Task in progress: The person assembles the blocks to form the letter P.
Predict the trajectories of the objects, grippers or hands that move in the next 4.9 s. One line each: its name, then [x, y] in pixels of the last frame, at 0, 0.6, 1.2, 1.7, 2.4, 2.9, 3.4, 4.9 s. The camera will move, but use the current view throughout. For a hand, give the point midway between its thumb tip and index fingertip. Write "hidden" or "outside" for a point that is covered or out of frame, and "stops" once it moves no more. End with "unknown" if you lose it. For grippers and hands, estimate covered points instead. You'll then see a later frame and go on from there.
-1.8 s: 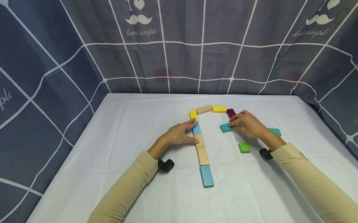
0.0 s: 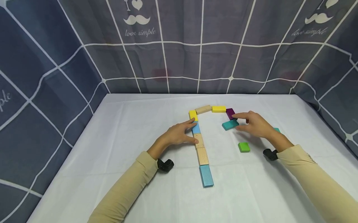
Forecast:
teal rectangular block: [276, 130] [276, 130] [270, 133] [253, 128] [214, 128] stops
right hand: [235, 123] [275, 132] [272, 133] [254, 129] [214, 127] [211, 128] [213, 128] [233, 140]

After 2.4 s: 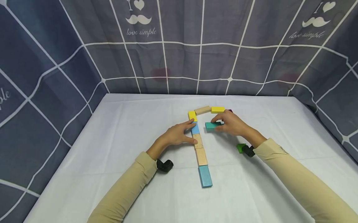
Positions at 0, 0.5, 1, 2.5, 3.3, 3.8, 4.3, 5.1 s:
small green block: [242, 148] [242, 148] [242, 148] [242, 148] [242, 149] [214, 129] [202, 126] hidden
right hand: [213, 127] [210, 128] [212, 127] [232, 139] [241, 151] [214, 132] [201, 126] unknown

